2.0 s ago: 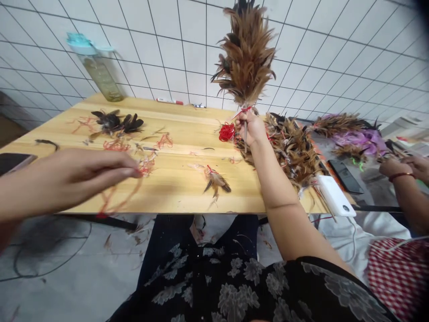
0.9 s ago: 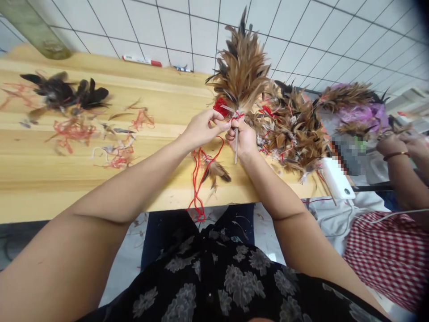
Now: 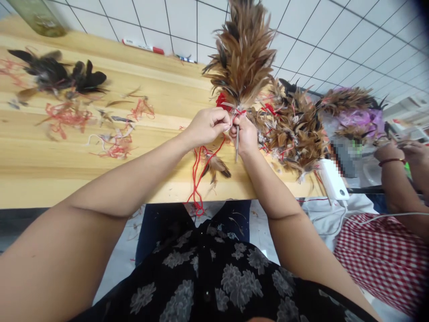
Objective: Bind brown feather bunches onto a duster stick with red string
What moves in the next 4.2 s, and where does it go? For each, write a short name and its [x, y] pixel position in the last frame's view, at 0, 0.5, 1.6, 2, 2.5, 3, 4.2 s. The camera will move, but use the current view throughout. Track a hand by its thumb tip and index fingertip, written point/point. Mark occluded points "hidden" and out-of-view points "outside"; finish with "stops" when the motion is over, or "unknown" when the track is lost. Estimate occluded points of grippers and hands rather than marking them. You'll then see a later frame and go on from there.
brown feather duster: [243, 63] [254, 59] [253, 70] [248, 70] [248, 73] [236, 82] [226, 92]
long red string: [196, 179] [196, 176] [196, 176] [195, 172] [203, 173] [201, 176] [203, 178]
left hand: [225, 128]/[225, 130] [223, 123]/[221, 125] [179, 107]/[179, 100] [186, 120]/[179, 119] [216, 104]/[204, 114] [226, 132]/[223, 127] [227, 120]/[218, 122]
right hand: [241, 100]/[235, 122] [235, 107]/[239, 117] [235, 111]/[243, 122] [232, 107]/[240, 123] [232, 110]/[241, 123] [227, 116]/[236, 124] [220, 123]/[229, 129]

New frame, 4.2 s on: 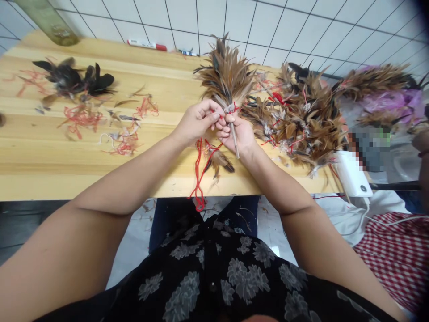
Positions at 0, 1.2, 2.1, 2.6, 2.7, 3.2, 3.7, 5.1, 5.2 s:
brown feather duster: [227, 82] [231, 84] [231, 65] [230, 59] [229, 60] [212, 75] [216, 90] [214, 94] [213, 94]
long red string: [198, 172] [196, 173] [186, 173] [185, 173] [186, 172] [187, 171] [194, 169] [196, 172] [195, 172]
left hand: [228, 112]/[220, 115] [219, 110]/[214, 115] [215, 110]/[213, 114] [221, 111]/[215, 115] [221, 113]/[214, 115] [224, 116]/[213, 113] stops
right hand: [222, 116]/[232, 121] [225, 114]/[233, 120] [229, 106]/[236, 119] [229, 99]/[235, 117] [231, 98]/[233, 115] [222, 115]/[225, 123] [217, 119]/[221, 126] [216, 121]/[218, 119] [223, 113]/[223, 114]

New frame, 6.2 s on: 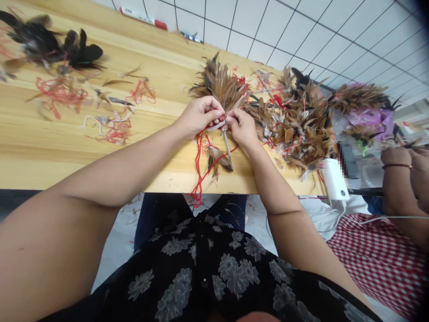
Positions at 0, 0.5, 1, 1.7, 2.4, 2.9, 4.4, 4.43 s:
left hand: [226, 114]/[220, 113] [226, 111]/[218, 111] [229, 112]/[218, 112] [223, 127]/[224, 123] [222, 126]/[220, 120] [222, 126]/[218, 115] [218, 123]/[223, 117] [218, 123]/[223, 118]

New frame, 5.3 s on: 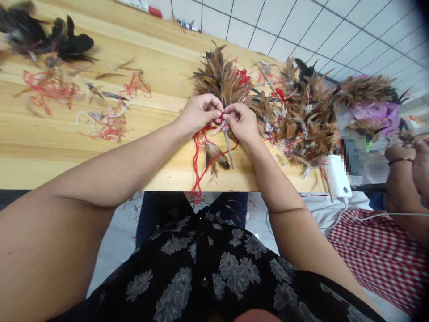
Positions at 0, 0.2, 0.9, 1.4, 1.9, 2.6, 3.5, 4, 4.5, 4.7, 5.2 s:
brown feather duster: [221, 83] [220, 83] [220, 83] [222, 83] [222, 85] [221, 82] [221, 88] [220, 85] [212, 66] [210, 50] [198, 39]
left hand: [221, 115]/[221, 111] [222, 116]/[222, 111] [224, 118]/[218, 112] [218, 117]/[214, 113] [219, 115]/[212, 114] [224, 113]/[215, 106] [217, 117]/[214, 123] [216, 122]/[212, 128] [224, 117]/[215, 126] [226, 113]/[217, 119] [228, 109]/[227, 111]
right hand: [220, 113]/[221, 114] [220, 113]/[220, 114] [219, 114]/[221, 118] [220, 116]/[222, 120] [223, 119]/[222, 121] [213, 114]/[215, 115] [236, 101]/[235, 112] [219, 127]/[228, 135] [220, 118]/[223, 125] [226, 117]/[227, 119] [227, 110]/[228, 115]

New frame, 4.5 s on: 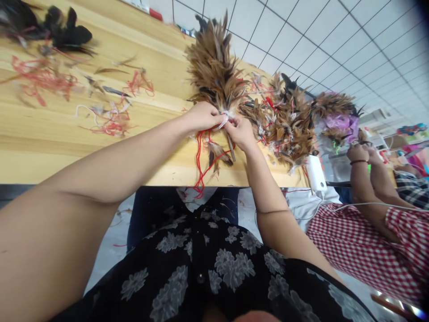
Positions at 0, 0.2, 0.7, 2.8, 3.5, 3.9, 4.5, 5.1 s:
brown feather duster: [216, 73] [216, 60] [205, 49] [226, 31] [227, 67] [299, 39] [258, 61] [255, 67]
long red string: [200, 165] [199, 163] [198, 164] [198, 159] [202, 163] [194, 158] stops
left hand: [224, 119]/[216, 127] [226, 115]/[218, 120] [228, 112]/[227, 114] [221, 107]/[216, 106] [230, 107]/[227, 113] [214, 102]/[215, 108] [212, 95]/[214, 99] [219, 119]/[220, 115]
right hand: [220, 119]/[222, 126] [225, 119]/[225, 121] [227, 113]/[226, 117] [244, 101]/[236, 99] [266, 112]/[263, 116] [255, 110]/[266, 113] [232, 125]/[242, 121] [233, 125]/[242, 120]

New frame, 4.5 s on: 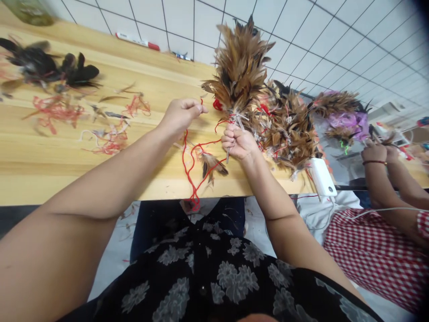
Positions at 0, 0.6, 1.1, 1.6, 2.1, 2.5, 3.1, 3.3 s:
brown feather duster: [241, 73] [240, 78] [231, 71] [222, 76] [221, 79] [222, 92] stops
left hand: [202, 109]/[204, 113] [211, 130]/[211, 126] [217, 121]/[218, 122] [218, 122]/[212, 123] [215, 123]/[211, 121] [214, 118]/[211, 118] [211, 124]/[214, 122] [213, 125]/[215, 123]
right hand: [224, 135]/[234, 130] [225, 135]/[234, 129] [219, 136]/[228, 131] [214, 137]/[223, 133] [218, 138]/[223, 132] [216, 135]/[221, 132] [219, 133]/[224, 132] [219, 133]/[224, 131]

